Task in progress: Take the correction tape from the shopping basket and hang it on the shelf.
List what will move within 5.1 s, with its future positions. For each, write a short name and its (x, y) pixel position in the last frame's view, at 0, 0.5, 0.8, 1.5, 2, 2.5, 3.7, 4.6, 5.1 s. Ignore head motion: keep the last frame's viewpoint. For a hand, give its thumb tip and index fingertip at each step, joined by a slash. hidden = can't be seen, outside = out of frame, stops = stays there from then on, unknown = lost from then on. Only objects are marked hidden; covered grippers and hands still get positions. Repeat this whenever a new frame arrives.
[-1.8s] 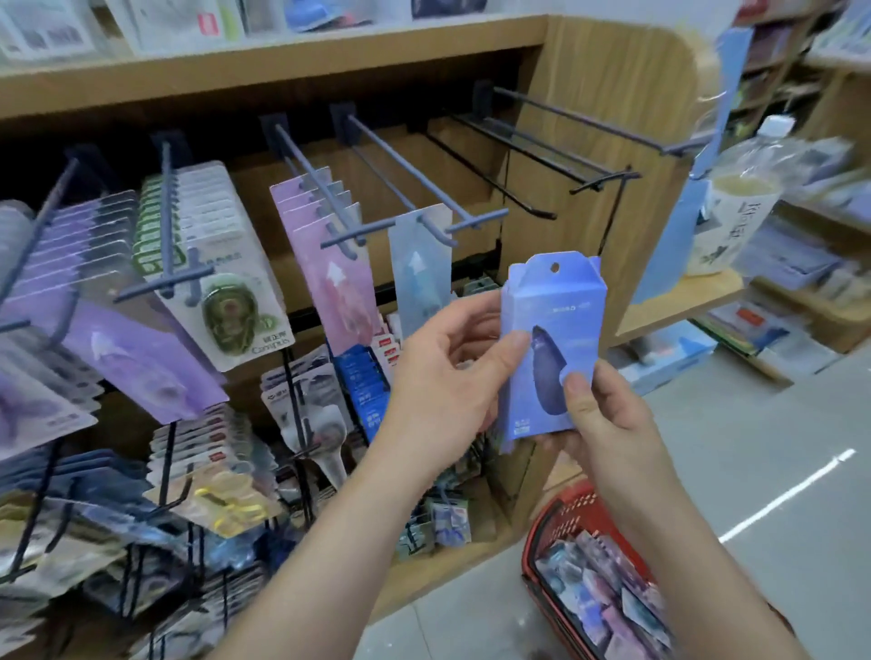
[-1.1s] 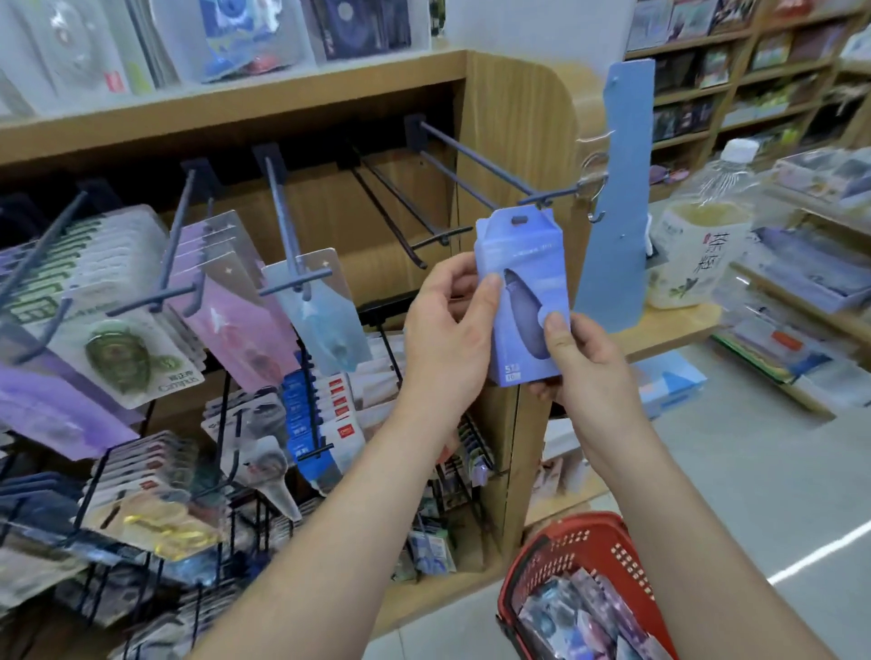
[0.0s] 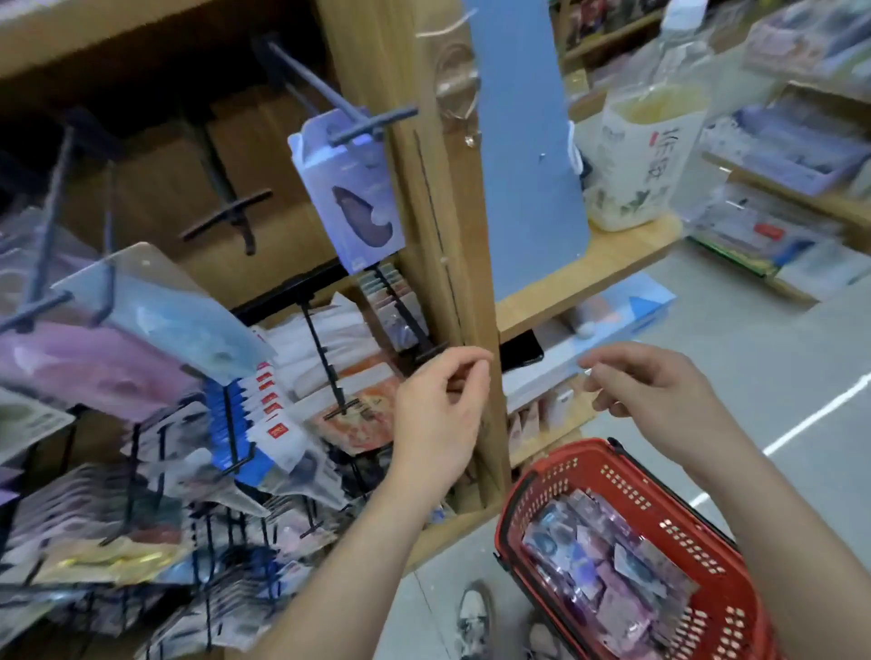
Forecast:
purple correction tape box: hidden (592, 560) (592, 560) (580, 560) (602, 559) hidden hidden (638, 501) (417, 552)
gray correction tape box: hidden hidden hidden (572, 522) (578, 528) (624, 573) (728, 524) (517, 502) (264, 523)
blue Campus correction tape pack: hidden hidden (565, 550) (565, 550) (570, 552) (574, 554) (696, 522) (480, 575) (203, 649)
blue Campus correction tape pack: hidden hidden hidden hidden (563, 559) (621, 607) (693, 595) (537, 658) (474, 639)
gray correction tape box: hidden hidden (597, 514) (597, 514) (597, 514) (575, 520) hidden hidden hidden
left hand: (481, 362)/(499, 357) (594, 521)/(604, 524) (569, 549)/(578, 545) (567, 536)/(566, 504) (574, 533)/(575, 522) (560, 558)/(576, 544) (696, 520)/(694, 517) (485, 518)/(486, 498) (282, 592)/(201, 540)
right hand: (594, 372)/(577, 369) (714, 577)/(703, 565) (638, 617)/(645, 605) (581, 570)/(587, 573) (600, 574)/(594, 553) (614, 573)/(622, 574) (695, 532)/(722, 505) (646, 526)/(642, 487) (452, 480)/(453, 430)

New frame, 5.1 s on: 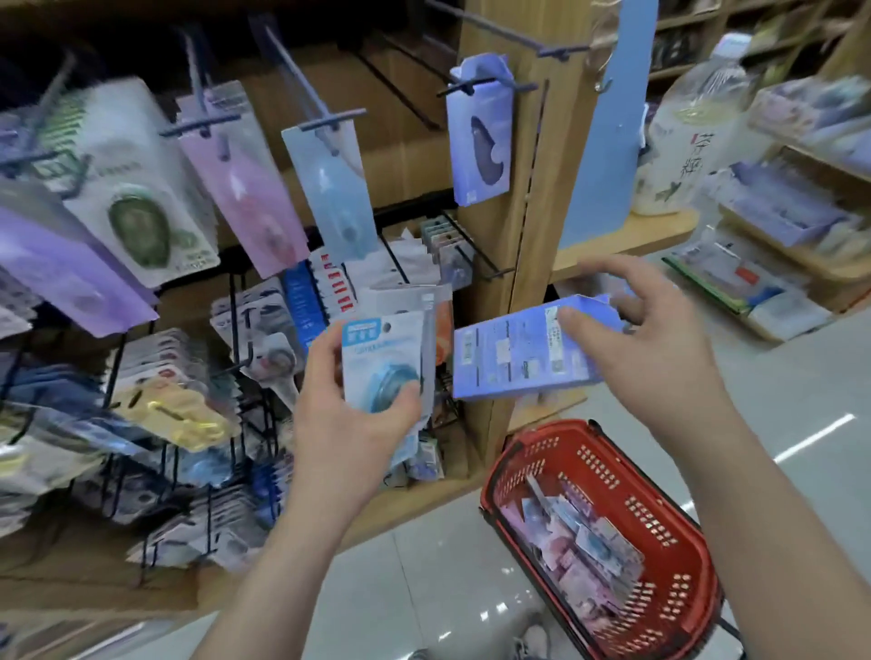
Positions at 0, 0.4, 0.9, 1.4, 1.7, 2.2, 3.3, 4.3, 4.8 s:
purple correction tape box: (533, 348) (428, 373) (523, 281) (543, 171) (544, 175) (522, 155) (476, 97) stops
gray correction tape box: (415, 327) (400, 301) (459, 276) (492, 208) (500, 206) (488, 212) (486, 220) (494, 194) (484, 190)
blue Campus correction tape pack: (382, 385) (376, 380) (419, 335) (450, 279) (455, 279) (448, 282) (444, 295) (439, 271) (425, 263)
blue Campus correction tape pack: (534, 456) (500, 434) (455, 405) (514, 322) hidden hidden hidden (403, 187) (398, 178)
left hand: (414, 383)/(374, 325) (411, 381)/(400, 301) (433, 314)/(424, 287) (469, 262)/(435, 201) (478, 259)/(435, 196) (460, 265)/(428, 200) (458, 271)/(445, 255) (449, 229)/(453, 212) (449, 224)/(445, 214)
right hand: (561, 308)/(573, 267) (433, 306)/(434, 331) (540, 221)/(526, 237) (559, 105)/(547, 110) (548, 102)/(532, 121) (523, 199)/(517, 220) (487, 242)/(495, 218) (534, 215)/(540, 191) (499, 243)/(493, 202)

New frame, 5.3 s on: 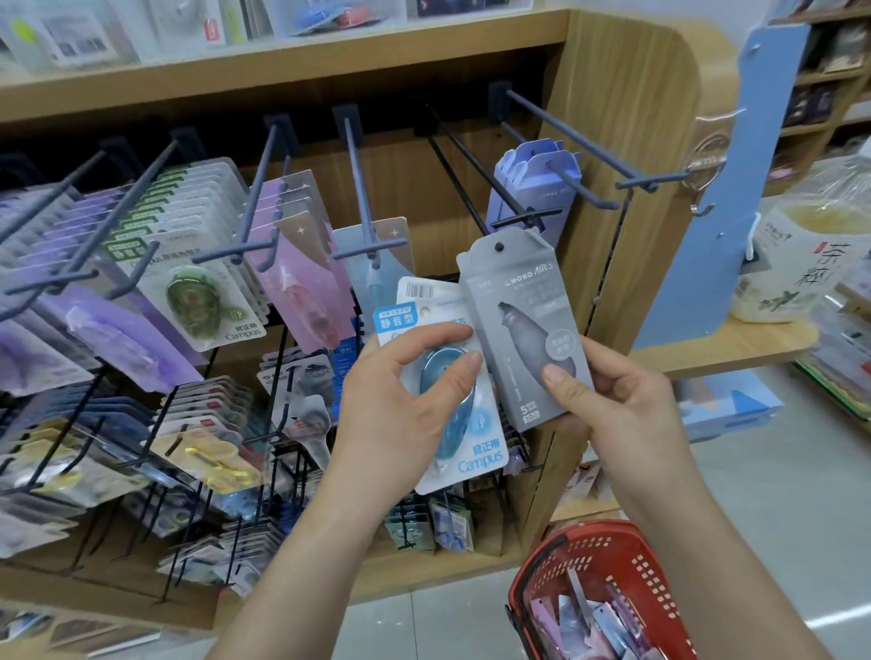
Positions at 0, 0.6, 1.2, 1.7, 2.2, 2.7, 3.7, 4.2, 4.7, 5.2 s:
gray correction tape box: (525, 327) (472, 243) (455, 231) (455, 231) (455, 231) (455, 231) hidden hidden hidden hidden
blue Campus correction tape pack: (444, 396) (422, 411) (454, 369) (401, 384) (428, 461) (419, 436) outside outside outside outside
blue Campus correction tape pack: (430, 294) (418, 317) (476, 342) (503, 388) (451, 370) (472, 386) (182, 486) outside outside outside
left hand: (475, 354)/(472, 331) (430, 358)/(439, 338) (452, 339)/(403, 296) (379, 345)/(395, 330) (423, 351)/(448, 379) (421, 373)/(426, 351) outside outside outside outside
right hand: (541, 367)/(539, 324) (485, 284)/(490, 292) (476, 351)/(464, 325) (494, 376)/(490, 333) (503, 380)/(470, 380) (457, 389)/(468, 325) (182, 506)/(117, 547) outside outside outside

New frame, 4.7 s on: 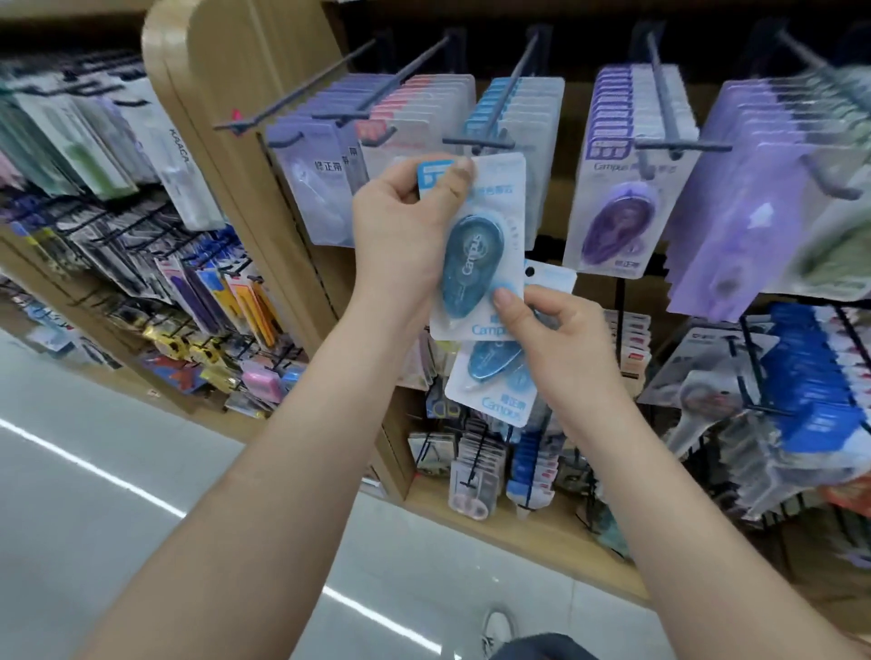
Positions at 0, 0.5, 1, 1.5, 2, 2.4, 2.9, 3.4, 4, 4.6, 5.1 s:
blue Campus correction tape pack: (474, 249) (480, 236) (483, 216) (489, 178) (472, 113) (472, 113) (472, 113) hidden hidden hidden hidden
blue Campus correction tape pack: (506, 354) (500, 345) (498, 324) (537, 247) (472, 248) (486, 239) (484, 234) (494, 200) (495, 200) hidden hidden
left hand: (463, 172)/(469, 181) (471, 169)/(481, 170) (485, 246)/(472, 188) (476, 223)/(474, 157) (473, 180)/(474, 184) (482, 158)/(488, 152) (454, 214)/(457, 167) (458, 202)/(470, 161) (546, 427)/(558, 430) outside outside
right hand: (497, 289)/(496, 335) (505, 285)/(487, 303) (510, 258)/(489, 278) (526, 264)/(633, 162) (464, 276)/(472, 244) (485, 257)/(486, 275) (498, 281)/(484, 281) (538, 300)/(524, 280) outside/(668, 657) outside outside

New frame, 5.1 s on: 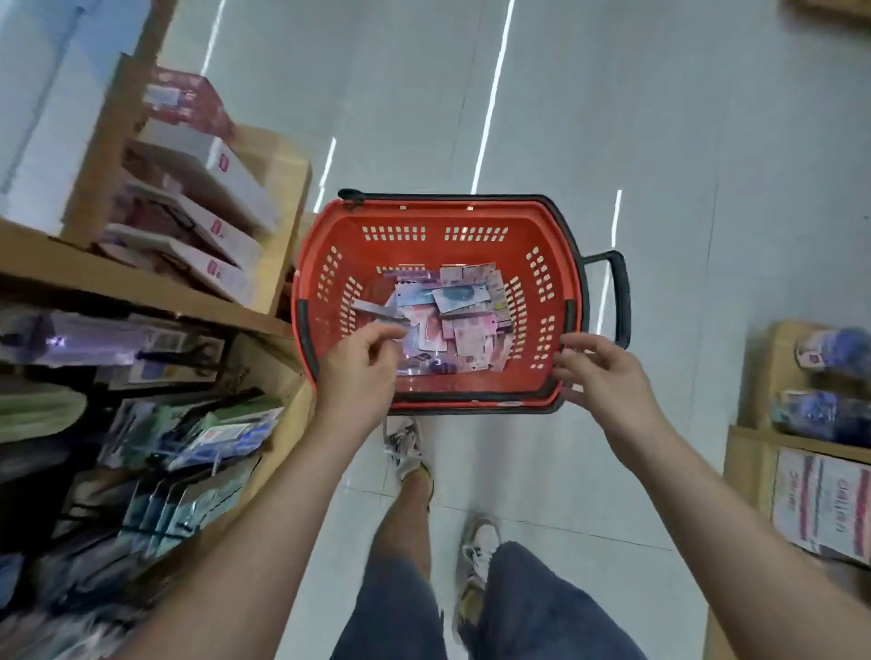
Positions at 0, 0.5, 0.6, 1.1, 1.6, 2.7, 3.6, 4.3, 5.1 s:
blue Campus correction tape pack: (461, 297) (461, 297) (461, 297) (458, 306) (462, 312) (492, 217) hidden hidden hidden
gray correction tape box: (381, 312) (381, 312) (381, 312) (381, 312) (363, 304) (384, 217) hidden hidden hidden
pink correction tape pack: (470, 324) (470, 324) (470, 324) (458, 340) (470, 342) (501, 297) hidden hidden hidden
left hand: (389, 338)/(409, 332) (445, 296)/(435, 302) (447, 293)/(436, 302) (453, 325)/(449, 306) (390, 322)/(403, 304) (385, 201)/(338, 144) unknown
right hand: (562, 354)/(555, 343) (473, 302)/(479, 315) (470, 302)/(479, 321) (454, 308)/(478, 304) (455, 299)/(484, 270) (487, 219)/(490, 158) unknown

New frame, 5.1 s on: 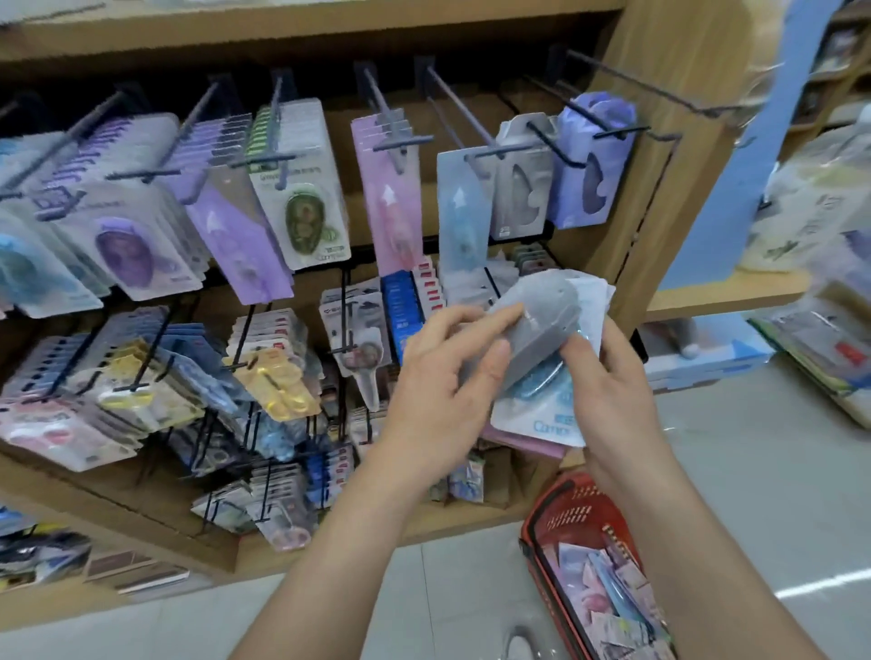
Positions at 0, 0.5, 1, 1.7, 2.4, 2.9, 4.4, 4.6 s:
blue Campus correction tape pack: (551, 374) (633, 301) (629, 301) (649, 294) (619, 294) (633, 306) (627, 317) (619, 324)
gray correction tape box: (517, 331) (596, 241) (605, 220) (569, 172) (574, 137) stops
gray correction tape box: hidden (647, 217) (638, 224) (658, 215) (617, 227) (550, 253) (579, 244) (585, 239)
pink correction tape pack: (524, 441) (621, 368) (624, 370) (647, 359) (637, 367) (598, 361) (627, 370) (620, 377)
left hand: (509, 337)/(526, 303) (582, 205)/(561, 193) (592, 184)/(560, 166) (554, 223)/(531, 166) (606, 322)/(591, 281) (553, 262)/(528, 241) (582, 240)/(549, 190) (594, 223)/(554, 159)
right hand: (558, 323)/(545, 301) (638, 263)/(613, 258) (643, 272)/(620, 261) (635, 265)/(642, 254) (634, 269)/(630, 230) (647, 277)/(653, 264) (610, 253)/(580, 269) (610, 238)/(569, 271)

